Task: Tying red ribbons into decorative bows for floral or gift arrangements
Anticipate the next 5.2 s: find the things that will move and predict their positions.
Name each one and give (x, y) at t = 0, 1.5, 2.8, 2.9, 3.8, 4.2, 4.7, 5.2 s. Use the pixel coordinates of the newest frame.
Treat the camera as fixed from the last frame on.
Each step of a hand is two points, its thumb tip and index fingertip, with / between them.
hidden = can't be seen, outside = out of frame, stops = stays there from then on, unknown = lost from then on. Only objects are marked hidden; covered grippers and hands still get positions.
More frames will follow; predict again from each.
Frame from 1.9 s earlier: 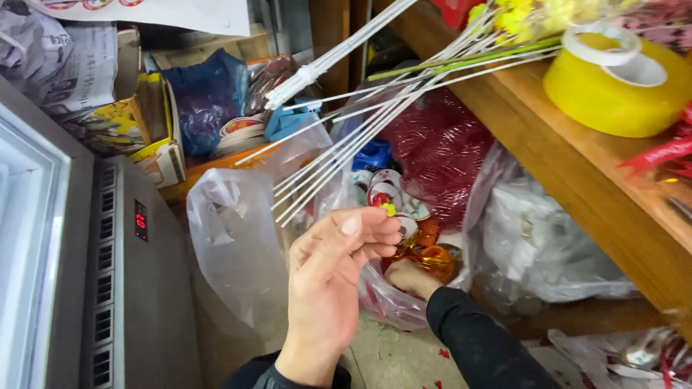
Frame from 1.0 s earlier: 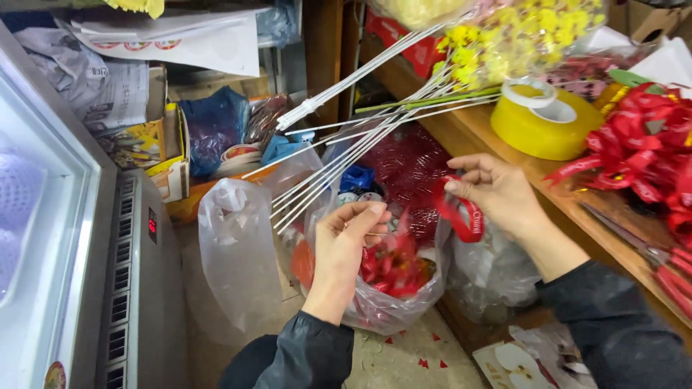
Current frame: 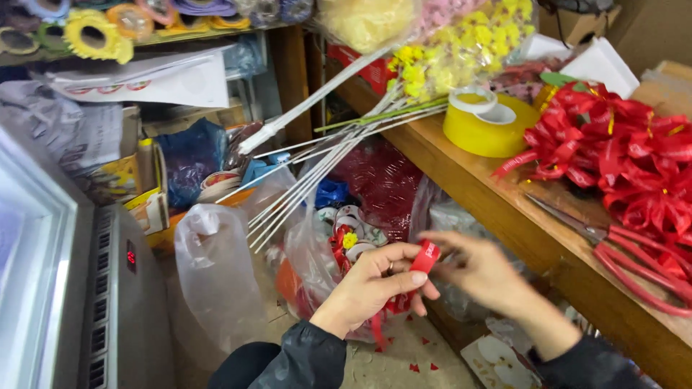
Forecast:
red printed ribbon: (425, 259) (437, 270) (436, 267) (435, 266) (437, 272) (434, 273) (437, 273) (440, 280)
left hand: (424, 276)/(436, 262) (439, 272)/(435, 271) (430, 268)/(436, 256) (428, 266)/(435, 256) (434, 271)/(439, 248) (431, 269)/(438, 260) (433, 273)/(444, 250) (436, 278)/(454, 256)
right hand: (432, 270)/(417, 237) (442, 263)/(445, 271) (445, 262)/(442, 268) (444, 264)/(441, 269) (439, 266)/(436, 264) (435, 267)/(435, 271) (437, 268)/(438, 270) (437, 274)/(427, 266)

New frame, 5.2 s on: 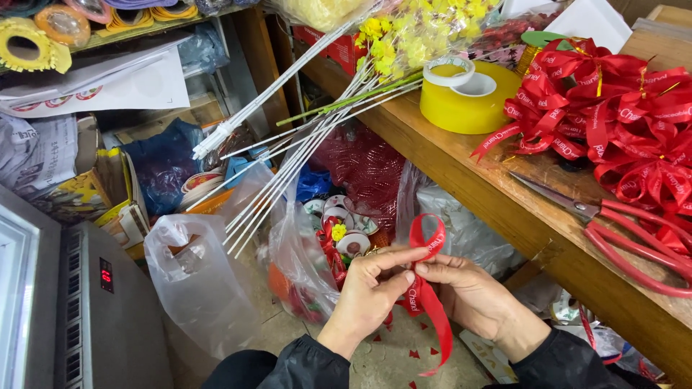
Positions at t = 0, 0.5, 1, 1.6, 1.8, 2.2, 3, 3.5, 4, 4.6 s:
red printed ribbon: (419, 276) (463, 235) (459, 243) (458, 254) (458, 249) (515, 221) (479, 230) (472, 251) (429, 283) (424, 285)
left hand: (413, 276)/(430, 251) (395, 259)/(411, 278) (380, 262)/(396, 258) (381, 252)/(376, 246) (432, 289)/(432, 271) (366, 267)/(366, 250) (403, 265)/(463, 298) (357, 249)/(363, 236) (398, 275)/(402, 257) (411, 288)/(411, 253)
right hand: (417, 269)/(408, 260) (468, 226)/(468, 226) (460, 241)/(463, 241) (464, 246)/(460, 242) (464, 241)/(463, 236) (526, 210)/(526, 207) (484, 223)/(485, 222) (471, 244)/(465, 240) (426, 277)/(420, 274) (420, 281)/(413, 273)

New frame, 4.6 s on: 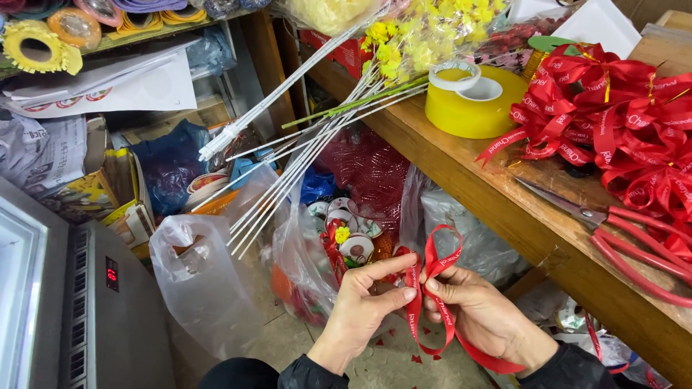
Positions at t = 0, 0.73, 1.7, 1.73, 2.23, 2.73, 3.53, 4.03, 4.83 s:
red printed ribbon: (429, 290) (429, 285) (503, 296) (502, 293) (452, 279) (439, 279) (443, 281) (690, 203) (514, 251)
left hand: (416, 293)/(416, 257) (416, 294)/(418, 255) (398, 283)/(409, 280) (401, 285)/(410, 284) (415, 294)/(425, 263) (420, 293)/(427, 260) (420, 298)/(424, 241) (326, 243)/(327, 212) (376, 266)/(395, 258)
right hand: (425, 285)/(418, 278) (423, 281)/(416, 270) (489, 297)/(486, 296) (486, 298)/(485, 295) (446, 283)/(448, 277) (430, 284)/(423, 268) (431, 282)/(429, 270) (678, 191)/outside (508, 247)/(507, 240)

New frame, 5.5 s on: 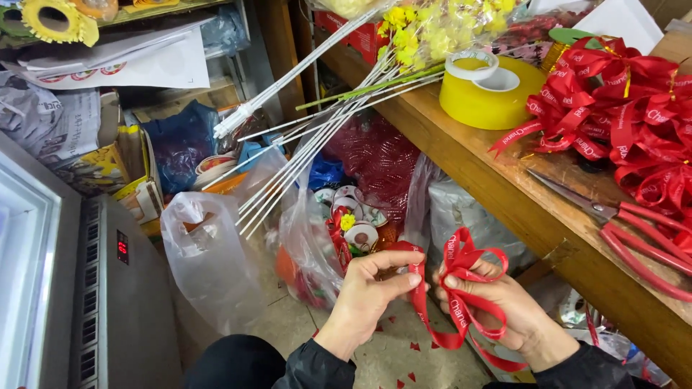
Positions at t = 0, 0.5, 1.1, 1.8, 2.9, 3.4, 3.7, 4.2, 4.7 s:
red printed ribbon: (452, 281) (446, 283) (444, 283) (444, 345) (457, 271) (454, 274) (453, 273) (455, 275) (479, 255)
left hand: (419, 277)/(424, 258) (430, 291)/(432, 250) (430, 291)/(435, 248) (441, 292)/(419, 315) (432, 290)/(438, 248) (435, 294)/(439, 248) (440, 297)/(439, 245) (439, 298)/(442, 247) (406, 261)/(403, 242)
right hand: (446, 281)/(437, 271) (439, 283)/(432, 267) (436, 282)/(433, 270) (463, 331)/(450, 339) (448, 272)/(448, 275) (445, 274)/(442, 273) (448, 271)/(442, 266) (446, 273)/(438, 267) (474, 249)/(482, 252)

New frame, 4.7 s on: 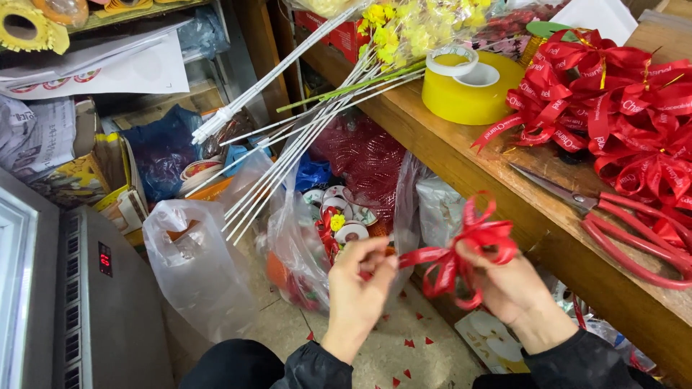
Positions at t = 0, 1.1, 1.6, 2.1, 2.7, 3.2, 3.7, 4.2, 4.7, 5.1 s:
red printed ribbon: (465, 251) (448, 277) (439, 280) (435, 280) (430, 335) (509, 290) (469, 276) (444, 279) (444, 277) (454, 272)
left hand: (392, 261)/(389, 241) (401, 271)/(390, 247) (413, 284)/(419, 253) (418, 289)/(424, 255) (409, 275)/(418, 263) (359, 270)/(367, 261) (413, 295)/(421, 257) (419, 297)/(429, 250) (420, 297)/(431, 251) (411, 286)/(413, 235)
right hand: (460, 244)/(468, 247) (432, 279)/(425, 279) (429, 280)/(425, 278) (429, 277)/(423, 272) (432, 325)/(419, 329) (493, 288)/(485, 291) (458, 277)/(453, 266) (437, 277)/(435, 283) (434, 275)/(426, 273) (442, 265)/(440, 257)

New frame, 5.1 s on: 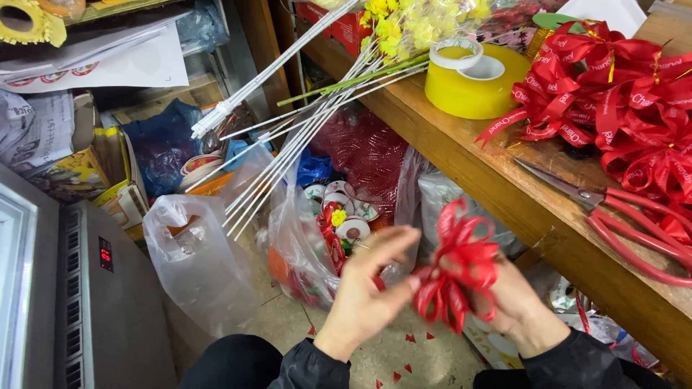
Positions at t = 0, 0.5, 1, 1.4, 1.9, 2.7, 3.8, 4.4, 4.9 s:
red printed ribbon: (456, 268) (483, 250) (464, 270) (446, 279) (443, 279) (426, 267) (426, 261) (298, 203) (264, 196)
left hand: (413, 283)/(416, 231) (363, 250)/(380, 251) (381, 251)/(377, 235) (412, 281)/(416, 252) (421, 288)/(427, 254) (423, 283)/(408, 264) (414, 270)/(412, 273) (286, 214)/(285, 212) (255, 208)/(253, 210)
right hand: (445, 261)/(442, 253) (480, 244)/(475, 238) (453, 271)/(450, 262) (436, 275)/(435, 281) (436, 275)/(428, 274) (421, 275)/(431, 264) (419, 268)/(430, 257) (377, 236)/(370, 235) (393, 268)/(389, 275)

